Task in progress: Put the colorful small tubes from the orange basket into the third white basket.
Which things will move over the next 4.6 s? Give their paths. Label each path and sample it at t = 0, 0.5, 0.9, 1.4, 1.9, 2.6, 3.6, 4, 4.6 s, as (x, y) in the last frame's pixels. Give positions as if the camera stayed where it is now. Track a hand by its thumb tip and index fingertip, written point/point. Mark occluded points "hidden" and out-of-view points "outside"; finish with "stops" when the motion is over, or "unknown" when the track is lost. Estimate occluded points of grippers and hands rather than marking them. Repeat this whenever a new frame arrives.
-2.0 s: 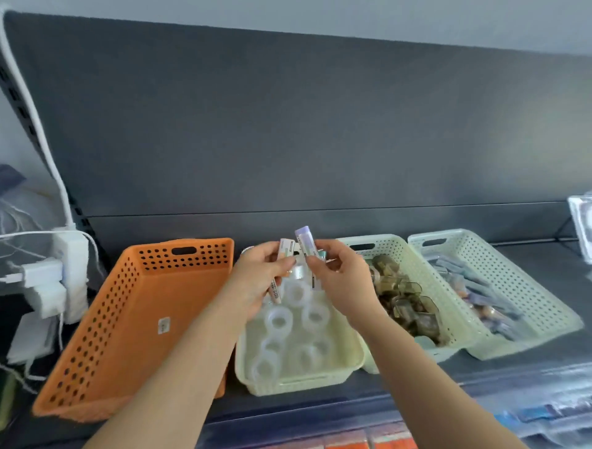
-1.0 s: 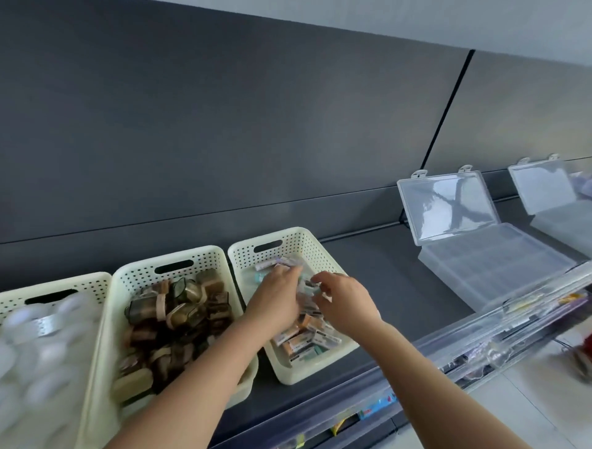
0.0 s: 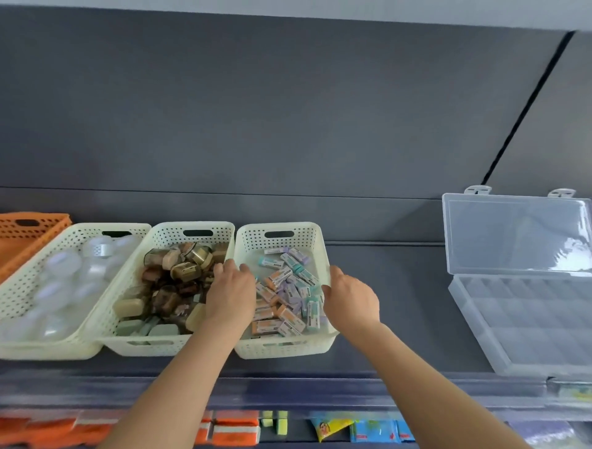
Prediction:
white perforated basket of small tubes: (282, 289) (325, 284) (401, 297) (421, 298) (422, 291) stops
small purple-capped tube: hidden hidden hidden hidden hidden hidden (518, 278) (509, 288) hidden
left hand: (243, 281)/(245, 274) (281, 273)/(284, 262) (342, 286)/(345, 272) (359, 286)/(361, 274) (379, 271)/(389, 258) (373, 277)/(384, 277) (477, 271)/(480, 267) (471, 279)/(479, 276) (485, 269)/(480, 263)
right hand: (329, 284)/(332, 280) (378, 280)/(375, 283) (452, 287)/(447, 286) (463, 288)/(458, 282) (417, 281)/(419, 273) (402, 297)/(404, 284) (505, 271)/(498, 270) (495, 280)/(489, 278) (489, 275)/(484, 264)

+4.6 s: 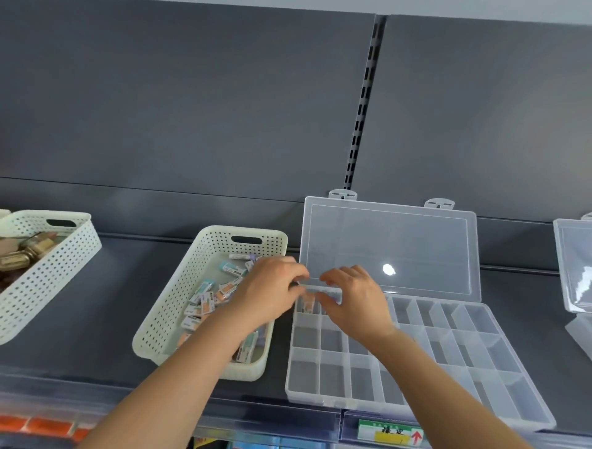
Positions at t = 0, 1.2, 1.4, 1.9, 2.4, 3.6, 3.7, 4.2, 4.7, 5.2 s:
small orange-capped tube: hidden (239, 273) (284, 273) (367, 299) (361, 308) (356, 307) stops
small teal-capped tube: hidden (268, 274) (308, 276) (391, 298) (383, 310) stops
small orange-capped tube: hidden hidden hidden hidden hidden hidden hidden hidden (242, 285) (381, 291)
small purple-capped tube: hidden hidden hidden hidden hidden hidden hidden hidden (267, 262) (406, 285)
left hand: (307, 282)/(310, 276) (242, 271)/(244, 263) (283, 266)/(289, 257) (366, 282)/(370, 284) (360, 295)/(363, 296) (190, 339)/(197, 334) (192, 345)/(189, 343) (198, 339)/(198, 336) (244, 285)/(246, 271) (378, 279)/(385, 275)
right hand: (315, 290)/(319, 277) (263, 278)/(265, 266) (312, 269)/(309, 259) (390, 291)/(390, 284) (383, 303)/(376, 299) (243, 313)/(241, 301) (233, 324)/(240, 308) (238, 318)/(233, 306) (261, 264)/(273, 273) (405, 280)/(405, 275)

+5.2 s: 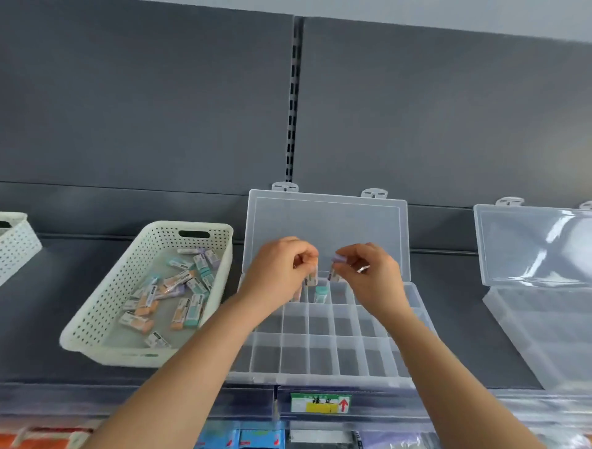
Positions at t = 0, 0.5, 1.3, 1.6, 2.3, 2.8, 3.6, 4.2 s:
small orange-capped tube: (312, 273) (353, 291) (346, 293) stops
small purple-capped tube: (336, 268) (370, 293) stops
small orange-capped tube: hidden hidden hidden hidden hidden hidden (251, 255) (394, 276)
small orange-capped tube: hidden hidden hidden hidden hidden hidden (276, 253) (413, 283)
left hand: (310, 263)/(316, 258) (352, 274)/(356, 276) (349, 282)/(349, 279) (325, 271)/(325, 266) (144, 314)/(142, 317) (143, 327)/(146, 323) (257, 261)/(255, 259) (395, 268)/(393, 273)
right hand: (336, 263)/(335, 258) (373, 279)/(368, 280) (367, 286)/(362, 284) (349, 281)/(345, 269) (193, 298)/(193, 289) (176, 323)/(178, 309) (274, 253)/(278, 253) (413, 275)/(413, 271)

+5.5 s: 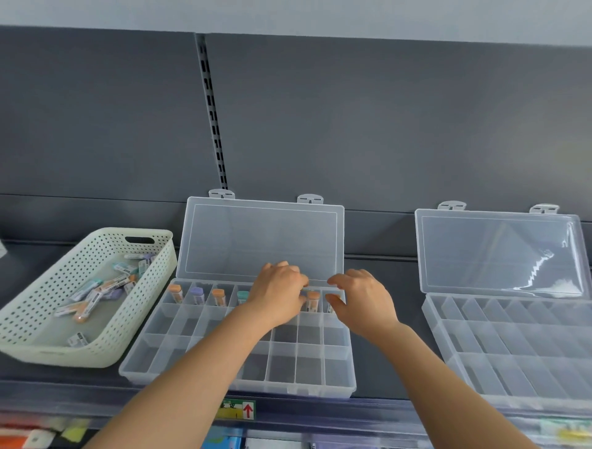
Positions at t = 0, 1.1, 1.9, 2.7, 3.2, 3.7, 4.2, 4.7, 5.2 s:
small orange-capped tube: hidden (84, 309) (98, 277) (158, 321) (158, 324) hidden hidden hidden (149, 319)
small orange-capped tube: hidden (97, 285) (118, 257) (184, 323) (187, 322) hidden hidden hidden (187, 324)
small purple-capped tube: (78, 340) (78, 340) (78, 340) (78, 340) (78, 340) (84, 341) (89, 343) (80, 291) (134, 291)
small teal-capped tube: hidden (123, 316) (123, 316) (123, 316) (123, 316) (123, 316) (114, 293) (105, 269) (173, 279)
left hand: (308, 287)/(307, 282) (60, 312)/(63, 314) (90, 272)/(99, 268) (162, 306)/(170, 309) (165, 310)/(173, 306) (85, 303)/(102, 300) (82, 347)/(78, 336) (85, 294)/(95, 280) (142, 289)/(139, 289)
right hand: (327, 290)/(326, 276) (104, 288)/(111, 282) (114, 257)/(115, 247) (181, 311)/(186, 309) (181, 320)/(184, 298) (132, 308)/(138, 292) (123, 314)/(120, 307) (92, 275)/(104, 256) (173, 279)/(171, 273)

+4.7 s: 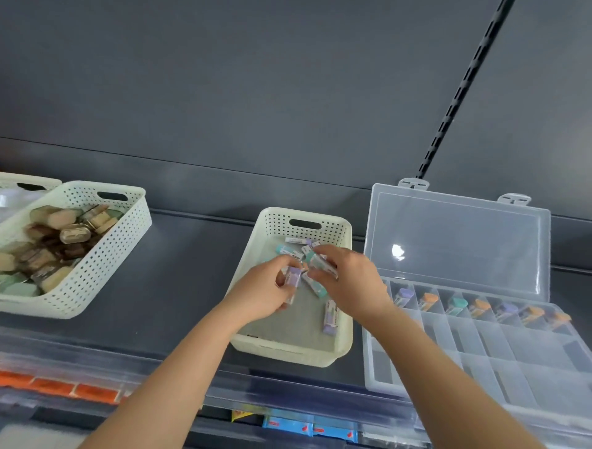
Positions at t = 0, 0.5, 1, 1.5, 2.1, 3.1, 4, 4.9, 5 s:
small purple-capped tube: (291, 282) (405, 300) (460, 328) (448, 335) (442, 336) stops
small teal-capped tube: (320, 262) (435, 288) (477, 334) (466, 341) hidden (467, 342) stops
small orange-capped tube: (263, 295) (263, 295) (263, 295) (263, 295) (263, 295) hidden (410, 284) (515, 346) (510, 343)
small purple-capped tube: (289, 283) (289, 283) (289, 283) (289, 283) (289, 283) (291, 282) (445, 280) (530, 350) (525, 350)
left hand: (292, 286)/(303, 271) (401, 296)/(405, 297) (468, 316)/(462, 315) (453, 324)/(448, 325) (417, 305)/(416, 292) (264, 282)/(268, 283) (404, 285)/(416, 282) (504, 326)/(502, 327) (500, 328)/(496, 327)
right hand: (310, 268)/(313, 247) (429, 288)/(432, 281) (482, 329)/(478, 319) (465, 335)/(458, 324) (453, 316)/(443, 298) (299, 276)/(300, 269) (446, 279)/(447, 274) (530, 336)/(518, 331) (524, 337)/(514, 332)

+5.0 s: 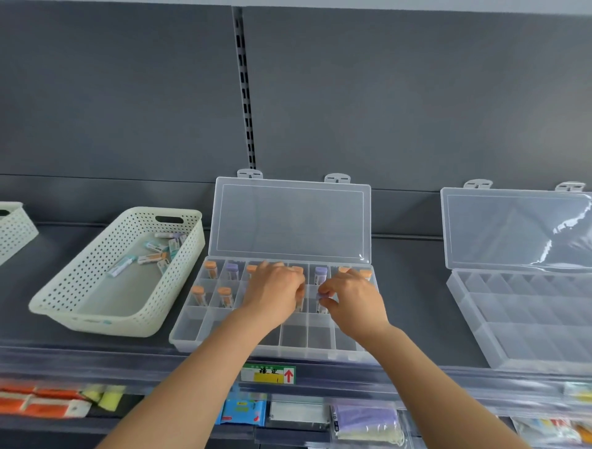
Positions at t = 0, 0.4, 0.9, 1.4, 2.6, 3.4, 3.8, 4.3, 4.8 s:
small orange-capped tube: (301, 296) (299, 299) hidden hidden (266, 290) hidden hidden hidden hidden
small teal-capped tube: (121, 266) (121, 266) (121, 266) hidden (152, 232) (328, 276) (346, 298) (346, 303) (344, 304)
small teal-capped tube: hidden hidden hidden hidden (166, 236) (359, 281) (370, 298) (371, 304) (368, 305)
left hand: (300, 285)/(302, 286) (301, 289)/(303, 283) (234, 267)/(241, 263) (105, 256)/(116, 254) (157, 236)/(159, 225) (331, 275)/(331, 273) (351, 288)/(349, 286) (347, 296)/(347, 289) (341, 293)/(340, 279)
right hand: (320, 291)/(317, 288) (317, 294)/(316, 283) (274, 279)/(272, 263) (162, 249)/(167, 241) (162, 243)/(172, 231) (365, 279)/(363, 269) (375, 288)/(368, 283) (372, 299)/(365, 293) (368, 295)/(365, 276)

